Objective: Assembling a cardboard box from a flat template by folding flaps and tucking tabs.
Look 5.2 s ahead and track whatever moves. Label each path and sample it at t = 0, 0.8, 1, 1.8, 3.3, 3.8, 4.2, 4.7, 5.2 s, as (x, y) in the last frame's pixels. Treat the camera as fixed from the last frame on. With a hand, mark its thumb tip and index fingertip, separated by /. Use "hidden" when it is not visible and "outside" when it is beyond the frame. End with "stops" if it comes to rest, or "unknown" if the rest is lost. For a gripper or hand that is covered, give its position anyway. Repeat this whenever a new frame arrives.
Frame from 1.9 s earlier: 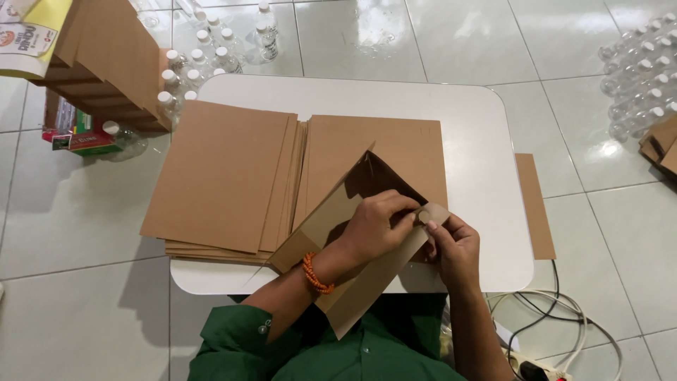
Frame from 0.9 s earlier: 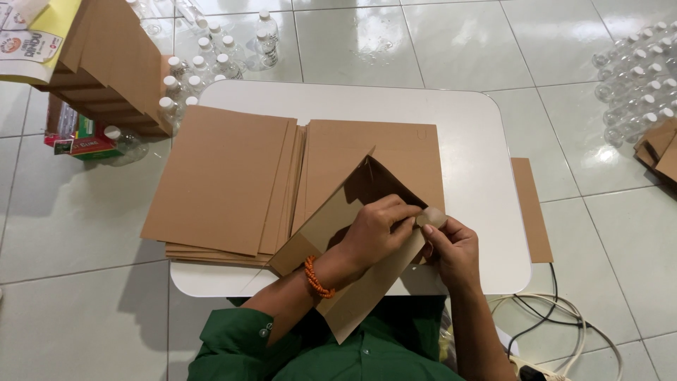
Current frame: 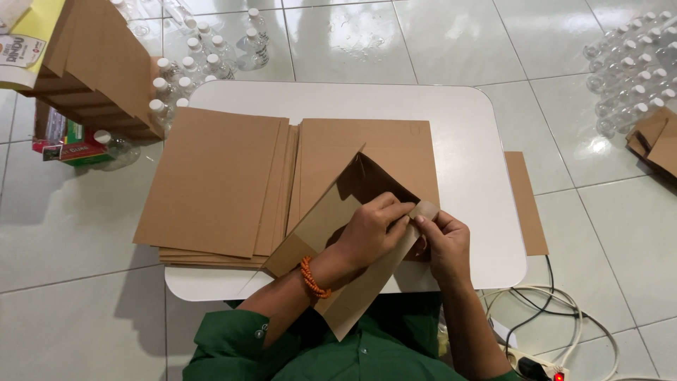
right hand: (415, 216)/(415, 227) (415, 216)/(413, 219) (417, 218)/(416, 218) (410, 212)/(411, 220) (410, 213)/(409, 214) (417, 213)/(416, 223) stops

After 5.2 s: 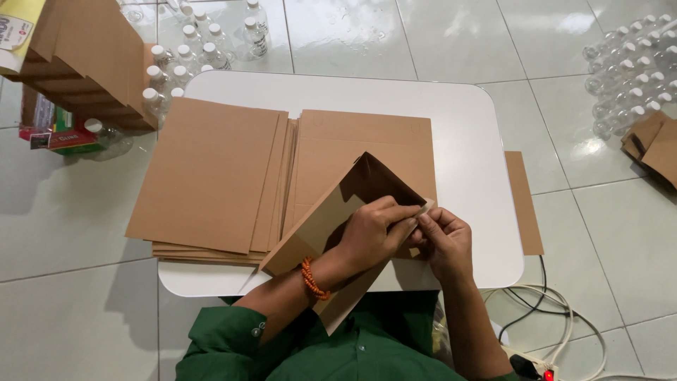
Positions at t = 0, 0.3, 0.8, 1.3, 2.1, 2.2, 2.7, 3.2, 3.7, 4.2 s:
brown cardboard box: (343, 239) (343, 238) (340, 233) (339, 232) (347, 161) (343, 159) (345, 165) (344, 155) (346, 155) (348, 159)
left hand: (413, 219)/(419, 208) (421, 234)/(421, 210) (405, 223)/(414, 208) (401, 273)/(411, 275) (347, 223)/(333, 212) (359, 227)/(345, 218) (351, 230)/(349, 217) (350, 230)/(355, 212) (352, 233)/(357, 216) (357, 236)/(363, 221)
right hand: (420, 212)/(419, 224) (420, 210)/(420, 219) (409, 212)/(410, 194) (509, 225)/(492, 202) (397, 224)/(391, 219) (383, 215)/(376, 222) (365, 223)/(371, 239) (364, 230)/(364, 232) stops

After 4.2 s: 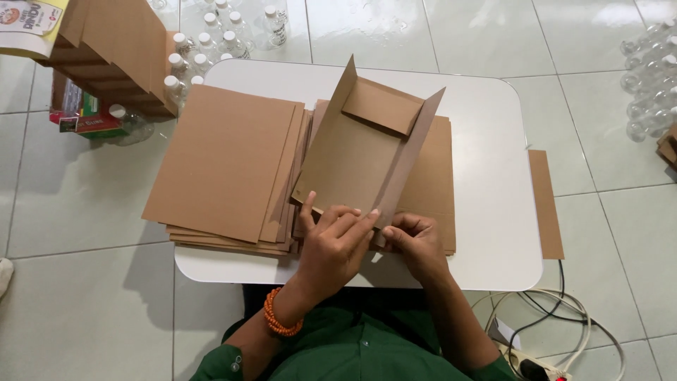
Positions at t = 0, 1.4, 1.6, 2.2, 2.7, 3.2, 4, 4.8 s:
brown cardboard box: (364, 153) (359, 165) (356, 164) (372, 145) (366, 189) (358, 191) (364, 202) (363, 153)
left hand: (370, 232)/(377, 217) (379, 238)/(378, 228) (390, 245)/(371, 223) (334, 214)/(325, 221) (286, 212)/(291, 210) (355, 250)/(370, 228) (330, 178)/(334, 185) (380, 209)/(388, 197)
right hand: (379, 227)/(379, 228) (379, 221)/(379, 228) (393, 213)/(374, 230) (464, 213)/(434, 225) (450, 228)/(446, 212) (427, 239)/(418, 228) (440, 221)/(441, 217) (416, 122)/(419, 148)

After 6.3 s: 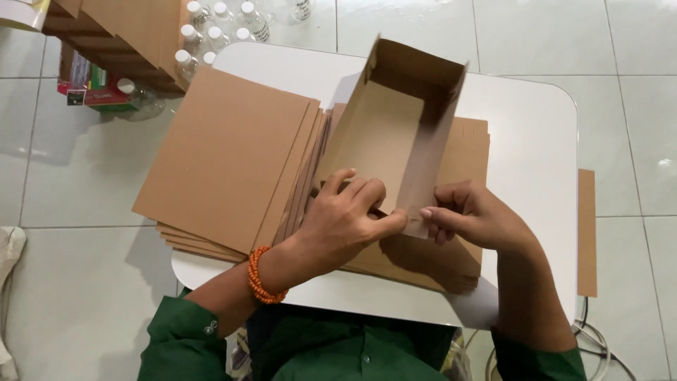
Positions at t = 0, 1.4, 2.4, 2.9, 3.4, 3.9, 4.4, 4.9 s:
brown cardboard box: (394, 138) (383, 137) (376, 133) (381, 127) (366, 126) stops
left hand: (383, 205)/(399, 214) (329, 298)/(354, 266) outside (383, 198)/(369, 195) (383, 203)/(383, 181) (382, 201)/(387, 173) stops
right hand: (421, 215)/(430, 232) (400, 208)/(410, 222) (401, 208)/(411, 222) (404, 201)/(414, 219) (403, 192)/(411, 209) (402, 187)/(409, 204) (403, 184)/(410, 200) (396, 186)/(404, 203)

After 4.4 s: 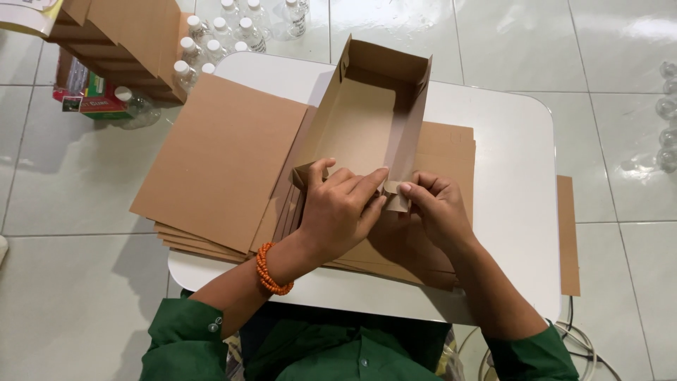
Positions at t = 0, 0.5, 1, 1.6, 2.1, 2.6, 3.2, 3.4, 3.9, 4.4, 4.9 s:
brown cardboard box: (366, 125) (366, 126) (365, 127) (365, 127) (368, 134) (358, 149) (358, 150) (359, 151) (358, 151) (359, 155) (367, 156)
left hand: (382, 199)/(389, 172) (384, 202)/(388, 176) (382, 204)/(386, 175) (383, 203)/(386, 175) (387, 208)/(392, 183) (388, 222)/(397, 203) (388, 225)/(393, 209) (390, 225)/(395, 209) (389, 224)/(404, 204) (395, 228)/(411, 195) (398, 258)/(412, 218)
right hand: (401, 184)/(408, 199) (395, 186)/(403, 202) (399, 188)/(407, 201) (399, 187)/(400, 197) (403, 193)/(406, 202) (401, 207)/(404, 215) (400, 212)/(404, 217) (398, 212)/(403, 217) (399, 214)/(403, 219) (391, 212)/(398, 220) (423, 188)/(433, 201)

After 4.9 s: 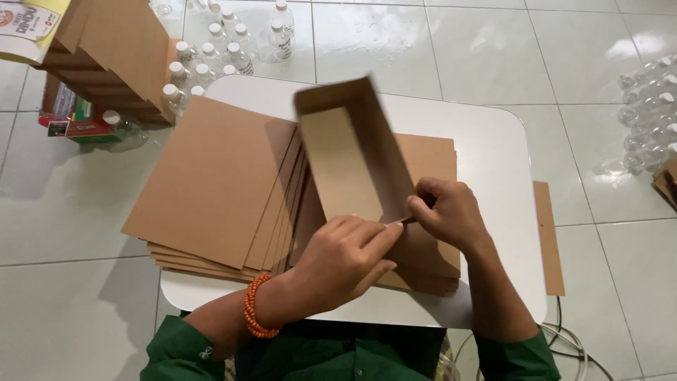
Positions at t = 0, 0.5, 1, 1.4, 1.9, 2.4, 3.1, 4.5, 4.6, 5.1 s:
brown cardboard box: (357, 169) (351, 191) (344, 191) (325, 201) (325, 205) stops
left hand: (391, 264)/(402, 225) (395, 277)/(410, 220) (368, 247)/(386, 227) (381, 232)/(390, 218) (390, 239)/(394, 235) (392, 235)/(398, 231) (384, 237)/(396, 235) stops
right hand: (410, 197)/(421, 210) (427, 187)/(428, 188) (446, 157)/(449, 151) (426, 243)/(422, 227) (401, 240)/(391, 253) (396, 255)/(395, 251) (396, 256)/(392, 255) (395, 255)/(390, 254) (395, 255)/(390, 254) (397, 256)/(417, 250)

